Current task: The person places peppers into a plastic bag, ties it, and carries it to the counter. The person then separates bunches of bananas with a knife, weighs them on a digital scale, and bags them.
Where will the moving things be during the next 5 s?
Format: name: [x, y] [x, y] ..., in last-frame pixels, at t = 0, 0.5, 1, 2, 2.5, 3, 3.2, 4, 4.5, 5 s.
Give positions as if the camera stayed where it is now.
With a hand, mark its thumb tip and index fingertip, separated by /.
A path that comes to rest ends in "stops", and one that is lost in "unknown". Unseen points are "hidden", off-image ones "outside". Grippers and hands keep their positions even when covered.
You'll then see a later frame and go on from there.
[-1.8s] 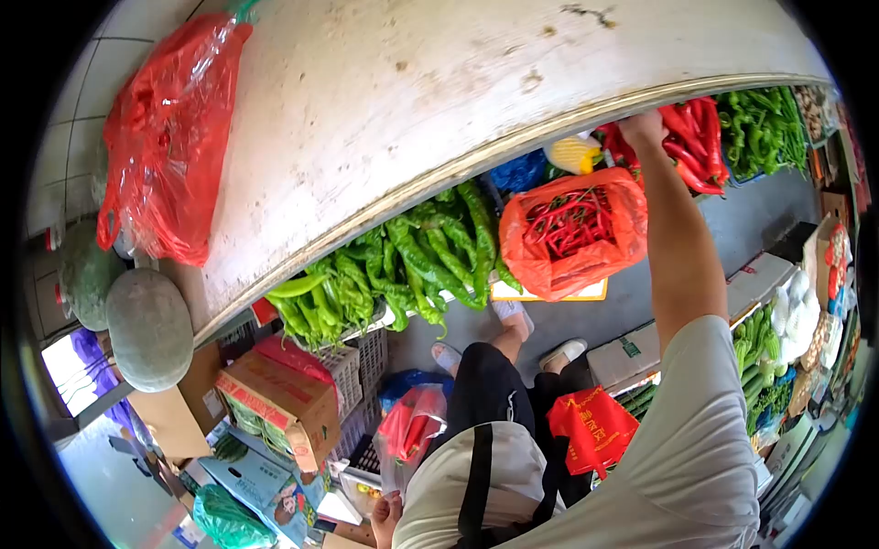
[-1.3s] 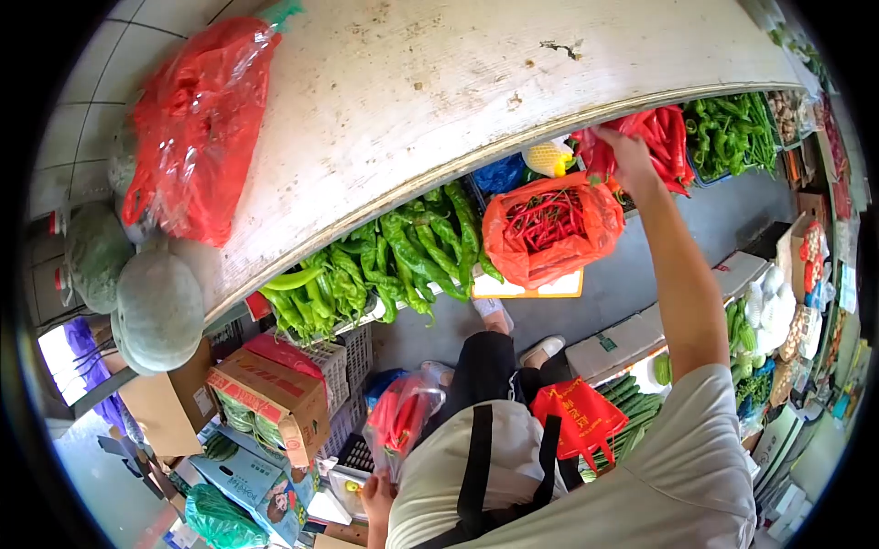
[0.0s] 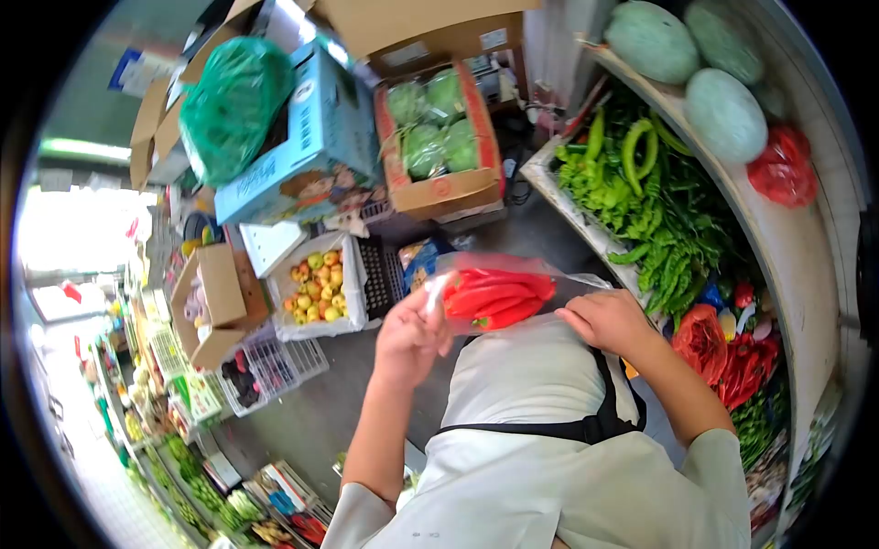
clear plastic bag of red peppers: [496, 295] [387, 304] [335, 323] [250, 473] [256, 491] [209, 469] [187, 452] [143, 365] [129, 336] [108, 329]
left hand: [431, 334]/[452, 275] [337, 348]/[356, 312] [303, 374]/[304, 334] [246, 499]/[239, 480] [256, 511]/[258, 506] [215, 472]/[215, 470] [190, 460]/[186, 455] [204, 423]/[208, 424] [172, 365]/[175, 365] [165, 365]/[167, 364]
right hand: [565, 317]/[575, 309] [423, 302]/[434, 297] [381, 343]/[378, 339] [255, 442]/[253, 438] [252, 480]/[255, 475] [210, 473]/[212, 471] [190, 453]/[191, 449] [142, 366]/[144, 365] [128, 336]/[130, 333] [108, 330]/[109, 329]

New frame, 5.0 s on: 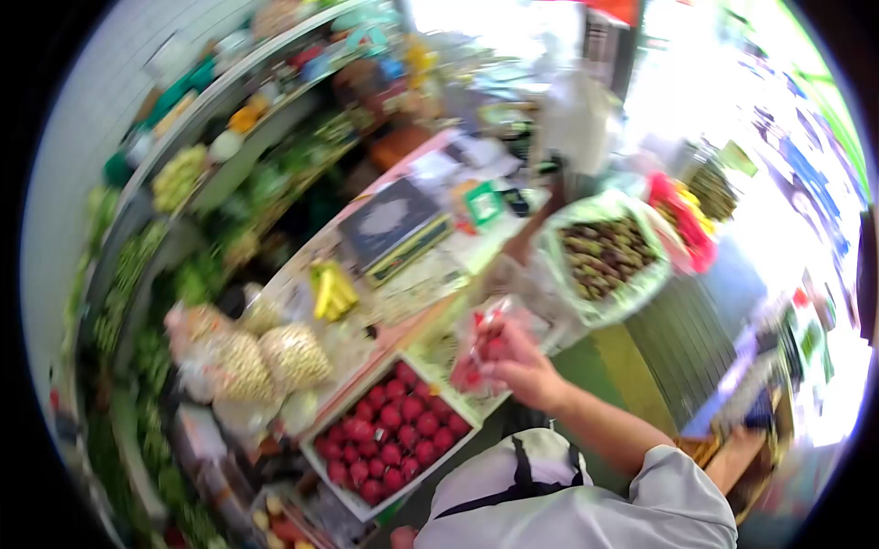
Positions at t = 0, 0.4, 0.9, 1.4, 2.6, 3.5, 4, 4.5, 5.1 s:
clear plastic bag of red peppers: [485, 346] [363, 221] [370, 215] [369, 213] [533, 407] [661, 439] [714, 446] [684, 456] [663, 531]
left hand: [409, 515]/[411, 518] [493, 512]/[495, 515] [516, 504]/[514, 506] [498, 506]/[493, 507] [523, 448]/[519, 444] [618, 439]/[624, 445] [705, 450]/[698, 449] [679, 463]/[674, 461] [632, 546]/[627, 545]
right hand: [484, 370]/[478, 335] [377, 172]/[369, 160] [385, 207]/[382, 190] [380, 196]/[387, 183] [553, 401]/[549, 410] [655, 484]/[653, 481] [709, 460]/[717, 447] [676, 469]/[675, 463] outside

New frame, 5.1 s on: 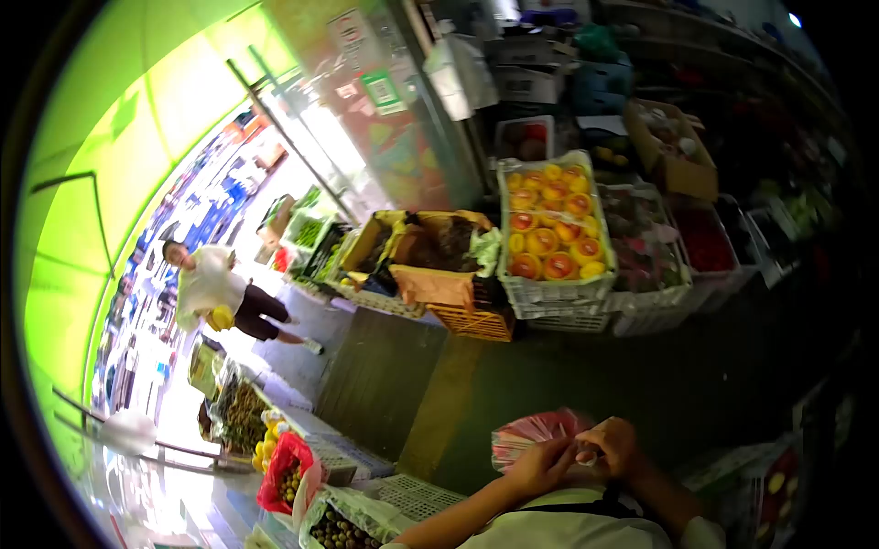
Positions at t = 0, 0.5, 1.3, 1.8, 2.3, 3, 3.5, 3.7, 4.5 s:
clear plastic bag of red peppers: [538, 439] [698, 404] [817, 292] [836, 264] [851, 241] [849, 218] [853, 232] stops
left hand: [572, 453]/[574, 448] [662, 420]/[657, 413] [817, 297]/[816, 300] [832, 266]/[828, 266] [847, 241]/[847, 243] [853, 220]/[850, 219] [858, 235]/[856, 234] [859, 234]/[857, 235] unknown
right hand: [571, 467]/[583, 440] [724, 409]/[731, 418] [816, 306]/[816, 301] [840, 265]/[838, 263] [851, 241]/[849, 238] [853, 228]/[852, 229] [858, 241]/[856, 242] [857, 245]/[855, 247] [860, 235]/[857, 238]

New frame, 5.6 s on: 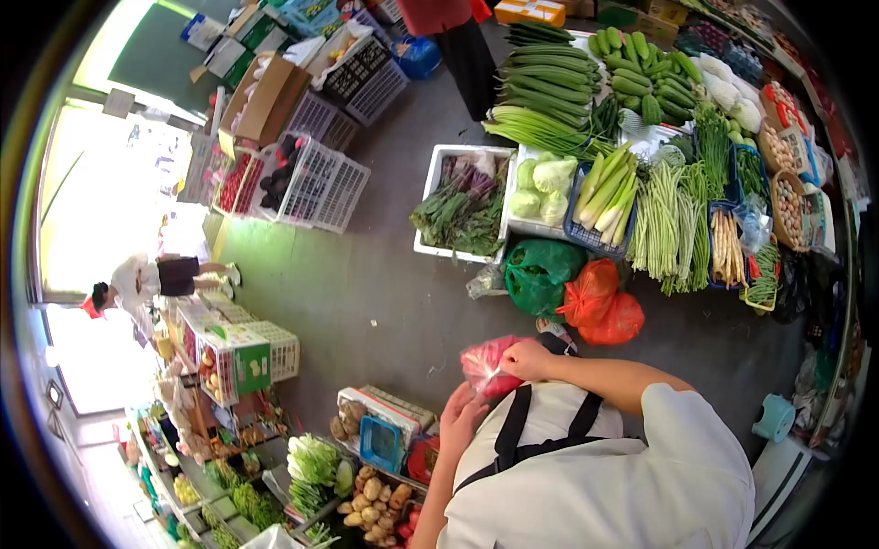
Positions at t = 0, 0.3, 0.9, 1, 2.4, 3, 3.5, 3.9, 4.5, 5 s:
clear plastic bag of red peppers: [494, 365] [528, 320] [505, 313] [465, 313] hidden hidden hidden hidden hidden hidden
left hand: [475, 401]/[472, 386] [462, 435]/[456, 427] [403, 437]/[405, 435] [356, 424]/[359, 422] [269, 489]/[273, 487] [251, 504]/[254, 503] unknown
right hand: [504, 363]/[513, 364] [536, 332]/[543, 335] [458, 314]/[467, 309] [421, 303]/[430, 300] [234, 464]/[236, 463] [213, 492]/[214, 491] unknown

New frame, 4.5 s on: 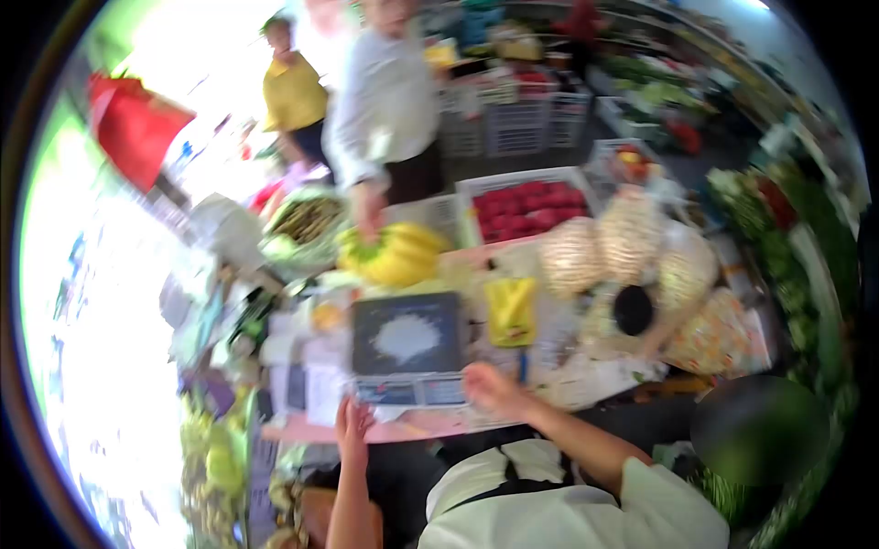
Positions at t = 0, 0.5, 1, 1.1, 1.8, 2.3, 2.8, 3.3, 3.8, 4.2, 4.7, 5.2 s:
large bunch of bananas: [393, 255] [387, 273] [379, 311] [380, 319] [377, 332] [380, 337] [390, 332] [389, 325] [397, 324] [395, 350] [398, 359] [410, 368]
curved knife with wooden handle: hidden hidden hidden hidden hidden hidden [514, 372] [472, 399] [444, 395] [467, 357] [439, 318] [457, 335]
left hand: [354, 405]/[357, 395] [332, 241]/[356, 246] [331, 286]/[351, 277] [331, 298]/[350, 288] [361, 354]/[338, 338] [366, 365]/[354, 348] [368, 358]/[358, 342] [372, 345]/[360, 328] [376, 337]/[365, 324] [384, 380]/[373, 374] [379, 375]/[376, 363] [375, 374]/[380, 352]
right hand: [470, 389]/[468, 373] [436, 256]/[437, 274] [414, 295]/[432, 287] [412, 309]/[432, 290] [412, 323]/[438, 302] [465, 350]/[471, 340] [507, 385]/[522, 381] [459, 423]/[472, 413] [435, 416]/[429, 416] [447, 357]/[439, 372] [412, 328]/[433, 328] [442, 338]/[452, 338]

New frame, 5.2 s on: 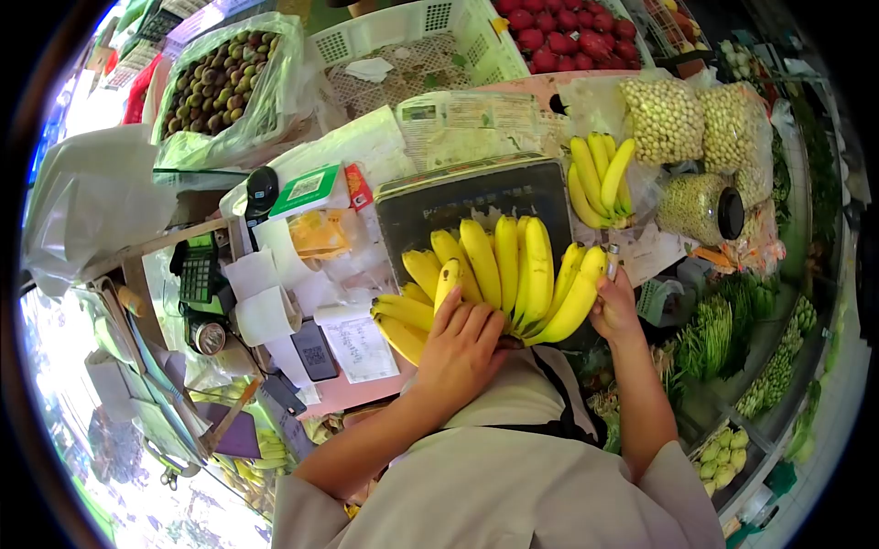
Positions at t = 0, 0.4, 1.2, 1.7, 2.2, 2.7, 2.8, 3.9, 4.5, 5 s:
large bunch of bananas: [494, 285] [496, 289] [503, 300] [520, 273] [514, 272] [518, 268] [526, 249] stops
curved knife with wooden handle: [610, 261] [610, 254] [558, 244] [525, 182] [523, 171] [543, 169] [538, 154] [587, 330] [587, 322] [576, 337]
left hand: [503, 350]/[504, 316] [508, 342]/[532, 298] [502, 362]/[530, 323] [507, 343]/[534, 293] [518, 336]/[539, 275] [519, 332]/[536, 280] [514, 323]/[529, 280] [522, 273]/[494, 258] [526, 267]/[501, 238] [520, 266]/[495, 233]
right hand: [596, 273]/[587, 255] [599, 261]/[584, 252] [562, 248]/[538, 244] [537, 206]/[535, 231] [534, 185]/[524, 221] [555, 185]/[541, 218] [550, 171]/[550, 214] [600, 363]/[586, 367] [587, 354]/[584, 347] [583, 368]/[574, 365]

